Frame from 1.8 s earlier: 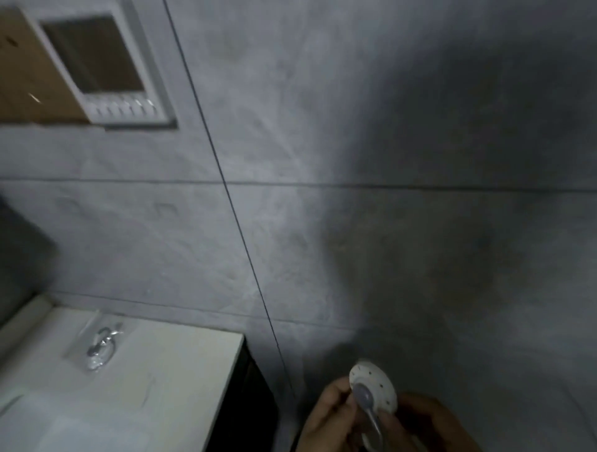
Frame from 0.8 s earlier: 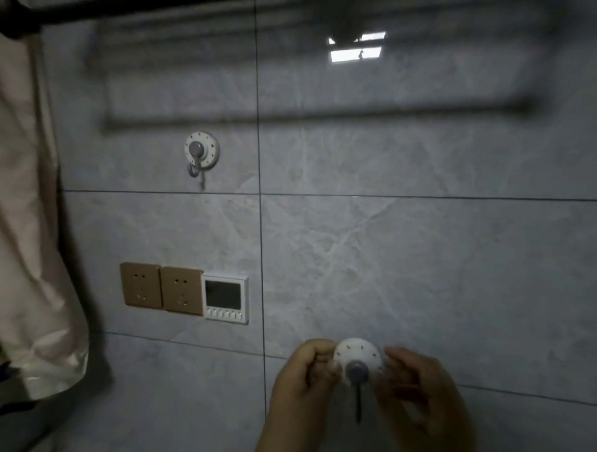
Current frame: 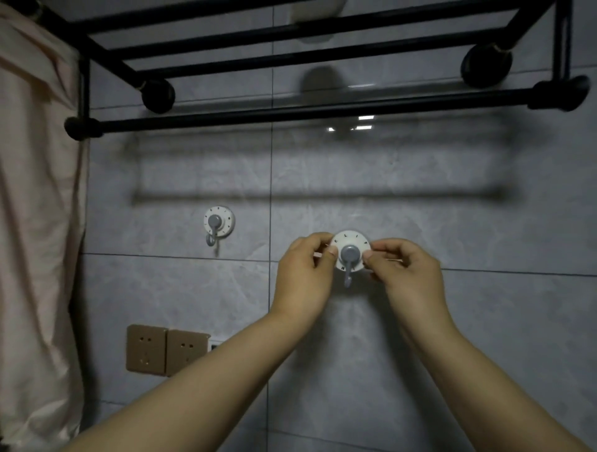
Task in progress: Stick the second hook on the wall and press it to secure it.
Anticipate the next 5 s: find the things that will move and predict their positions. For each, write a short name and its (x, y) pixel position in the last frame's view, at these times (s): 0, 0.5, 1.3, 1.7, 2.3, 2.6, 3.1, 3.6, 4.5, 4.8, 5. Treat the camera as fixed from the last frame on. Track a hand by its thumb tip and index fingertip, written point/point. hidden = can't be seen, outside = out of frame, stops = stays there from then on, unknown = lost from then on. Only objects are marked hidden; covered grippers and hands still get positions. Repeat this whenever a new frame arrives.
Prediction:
white round adhesive hook with grey peg: (350, 252) (324, 227) (311, 220) stops
left hand: (334, 246)/(338, 237) (306, 229)/(312, 218) (295, 218)/(301, 214) (296, 218)/(301, 216) (287, 247)/(303, 214) (283, 251)/(301, 213) (287, 262)/(300, 228) (280, 263)/(297, 229) (287, 258)/(300, 228) (288, 259)/(300, 226) (286, 261)/(287, 231)
right hand: (367, 253)/(369, 246) (340, 220)/(338, 213) (324, 216)/(321, 212) (329, 217)/(318, 215) (337, 237)/(311, 209) (346, 235)/(311, 204) (339, 264)/(322, 227) (341, 247)/(322, 212) (344, 260)/(327, 225) (340, 260)/(323, 223) (336, 267)/(328, 235)

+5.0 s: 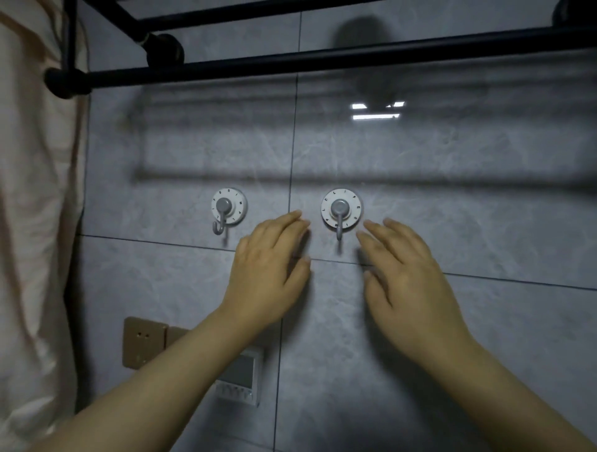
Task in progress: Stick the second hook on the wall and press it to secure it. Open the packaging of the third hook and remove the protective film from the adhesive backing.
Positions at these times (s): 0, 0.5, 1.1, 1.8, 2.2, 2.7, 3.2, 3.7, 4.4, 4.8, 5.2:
left hand: (306, 258)/(308, 221) (183, 417)/(192, 409) outside outside outside outside outside outside outside outside outside
right hand: (370, 270)/(360, 229) (266, 414)/(266, 398) outside outside outside outside outside outside outside outside outside

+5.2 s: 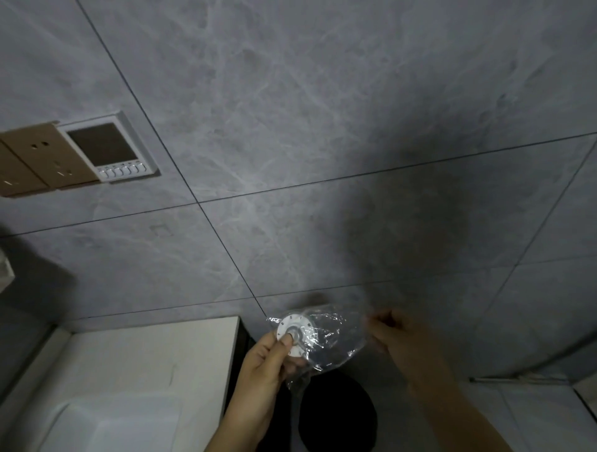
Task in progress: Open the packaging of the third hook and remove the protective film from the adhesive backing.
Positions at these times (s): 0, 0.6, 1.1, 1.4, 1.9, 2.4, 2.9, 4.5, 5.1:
white round adhesive hook with grey peg: (296, 335) (313, 341) (310, 326) (304, 320) (315, 330) (354, 321) (379, 320) (373, 401) (356, 398)
clear plastic packaging bag: (322, 342) (338, 347) (329, 334) (316, 326) (322, 340) (346, 345) (339, 345) (333, 403) (333, 403)
left hand: (297, 337)/(306, 329) (313, 341)/(318, 338) (307, 332)/(313, 325) (298, 331)/(301, 318) (307, 336)/(312, 323) (320, 353)/(325, 360) (308, 365)/(314, 362) (325, 428)/(328, 428) (335, 419)/(338, 417)
right hand: (361, 320)/(364, 326) (370, 304)/(371, 308) (346, 314)/(355, 316) (333, 307)/(329, 303) (326, 326)/(321, 319) (363, 319)/(362, 314) (390, 319)/(386, 317) (380, 400)/(377, 400) (360, 395)/(359, 397)

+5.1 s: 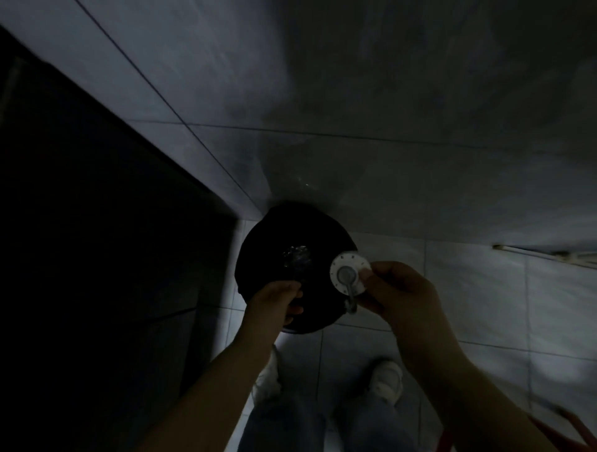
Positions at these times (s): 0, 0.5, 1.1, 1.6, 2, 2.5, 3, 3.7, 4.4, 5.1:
white round adhesive hook with grey peg: (350, 274) (338, 268) (316, 286) (319, 289) (324, 298) (315, 300) (306, 299) (293, 313) (299, 296) (261, 313)
thin clear protective film: hidden hidden hidden hidden hidden hidden hidden (300, 312) (327, 327) (304, 287)
left hand: (293, 290)/(301, 285) (326, 260)/(336, 253) (300, 261)/(321, 263) (316, 282)/(328, 253) (323, 304)/(326, 259) (318, 290)/(333, 260) (306, 296)/(315, 266) (285, 300)/(304, 280) (282, 281)/(288, 279) (253, 294)/(262, 296)
right hand: (361, 270)/(358, 272) (332, 288)/(340, 268) (326, 306)/(319, 290) (333, 260)/(320, 288) (335, 267)/(321, 287) (328, 276)/(321, 294) (309, 272)/(304, 292) (305, 299)/(299, 319) (342, 325)/(331, 342) (320, 288)/(314, 291)

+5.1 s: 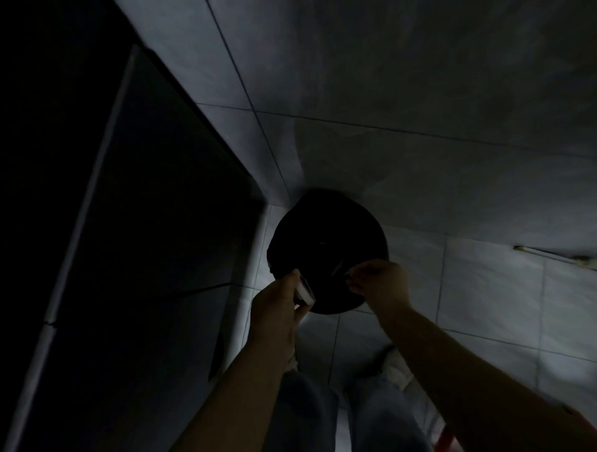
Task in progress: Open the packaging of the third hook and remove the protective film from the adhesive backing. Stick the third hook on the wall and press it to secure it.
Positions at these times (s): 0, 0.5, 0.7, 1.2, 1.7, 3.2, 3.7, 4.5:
white round adhesive hook with grey peg: (303, 290) (274, 293) (270, 288) (305, 276) (355, 206) hidden hidden hidden
left hand: (298, 272)/(303, 275) (269, 278)/(276, 278) (266, 269)/(271, 272) (298, 251)/(308, 252) (308, 168)/(343, 181) unknown
right hand: (354, 272)/(350, 274) (327, 263)/(332, 260) (322, 267)/(327, 262) (319, 281)/(322, 268) (360, 237)/(376, 217) unknown

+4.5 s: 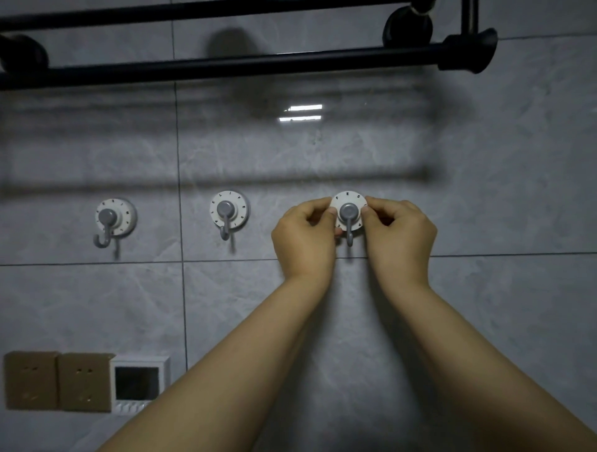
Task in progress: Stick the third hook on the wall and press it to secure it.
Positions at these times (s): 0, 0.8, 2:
left hand: (331, 208)/(333, 200) (330, 202)/(333, 196) (311, 246)/(338, 203)
right hand: (370, 207)/(365, 196) (366, 200)/(362, 197) (393, 238)/(357, 198)

